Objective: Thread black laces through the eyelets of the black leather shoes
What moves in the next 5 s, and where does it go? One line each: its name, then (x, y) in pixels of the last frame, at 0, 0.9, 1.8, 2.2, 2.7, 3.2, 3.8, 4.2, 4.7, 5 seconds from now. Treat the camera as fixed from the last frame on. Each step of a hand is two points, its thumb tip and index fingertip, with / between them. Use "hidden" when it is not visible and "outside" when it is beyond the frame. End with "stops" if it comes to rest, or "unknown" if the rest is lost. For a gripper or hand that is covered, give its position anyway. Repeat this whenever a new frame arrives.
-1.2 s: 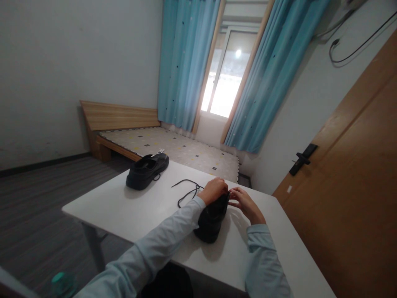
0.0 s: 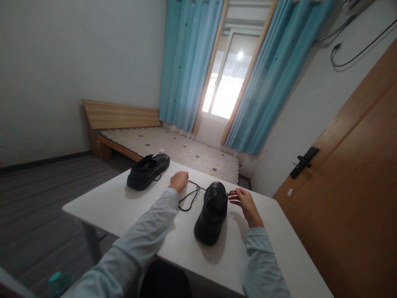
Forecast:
black shoelace: (195, 194) (197, 193) (197, 210) (196, 211) (197, 208) (202, 195) (212, 164) (219, 158) (229, 151) (235, 148)
left hand: (188, 181)/(188, 179) (193, 173)/(193, 172) (223, 194)/(222, 190) (223, 192)/(221, 189) (218, 183)/(215, 182) (219, 170)/(214, 170) (230, 143)/(227, 140) (236, 130)/(234, 128) (249, 110)/(245, 107) (261, 100)/(257, 98)
right hand: (233, 187)/(234, 193) (253, 182)/(250, 186) (224, 186)/(228, 187) (221, 187)/(226, 187) (217, 191)/(221, 185) (214, 195)/(220, 185) stops

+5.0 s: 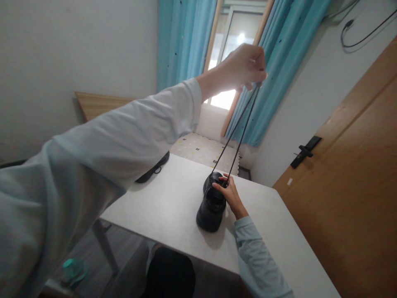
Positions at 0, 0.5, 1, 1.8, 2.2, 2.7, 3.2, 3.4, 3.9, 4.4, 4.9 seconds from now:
black shoelace: (236, 135) (220, 140) (203, 173) (197, 185) (196, 180) (198, 181) (196, 187) stops
left hand: (264, 79)/(260, 76) (238, 97)/(233, 96) (210, 148)/(208, 147) (208, 168)/(207, 169) (191, 154)/(191, 154) (186, 151)/(185, 151) (207, 178)/(207, 177) (207, 179)/(208, 178) stops
right hand: (215, 184)/(223, 174) (215, 184)/(224, 174) (214, 184)/(226, 172) (215, 184)/(213, 179) (215, 185)/(213, 179) (215, 185)/(213, 179) (215, 184)/(213, 179) (215, 183)/(213, 179) (219, 180)/(213, 178) (214, 185)/(213, 181) (214, 185)/(213, 183)

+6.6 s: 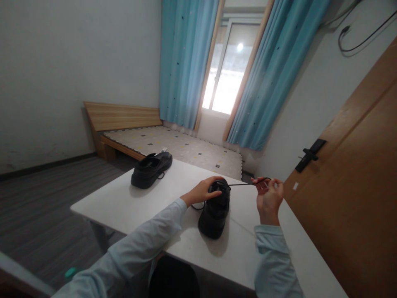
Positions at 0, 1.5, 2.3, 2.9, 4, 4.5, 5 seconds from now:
black shoelace: (242, 185) (231, 189) (228, 188) (226, 187) (228, 187) (215, 175) (205, 183)
left hand: (220, 192)/(224, 180) (217, 194)/(226, 193) (219, 194)/(224, 189) (222, 196)/(224, 192) (221, 184)/(221, 184) (213, 169)/(213, 172) (204, 161)/(205, 166)
right hand: (273, 176)/(273, 179) (231, 188)/(231, 189) (228, 188)/(226, 187) (227, 188)/(224, 187) (218, 194)/(225, 178) (219, 192)/(224, 179) (223, 190)/(222, 179)

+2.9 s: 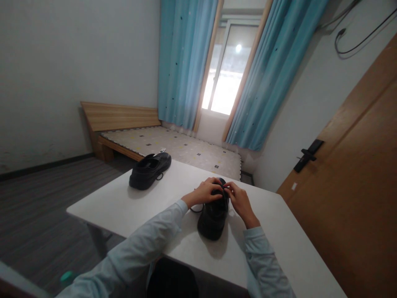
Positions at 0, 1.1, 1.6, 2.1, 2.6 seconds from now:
black shoelace: (225, 188) (227, 188) (214, 177) (204, 184) (200, 189)
left hand: (221, 197)/(224, 193) (220, 185)/(220, 185) (212, 170)/(212, 173) (203, 163)/(204, 167) (208, 164)/(206, 170)
right hand: (226, 189)/(223, 188) (217, 195)/(225, 179) (218, 193)/(224, 180) (222, 191)/(221, 180) (222, 190)/(226, 185)

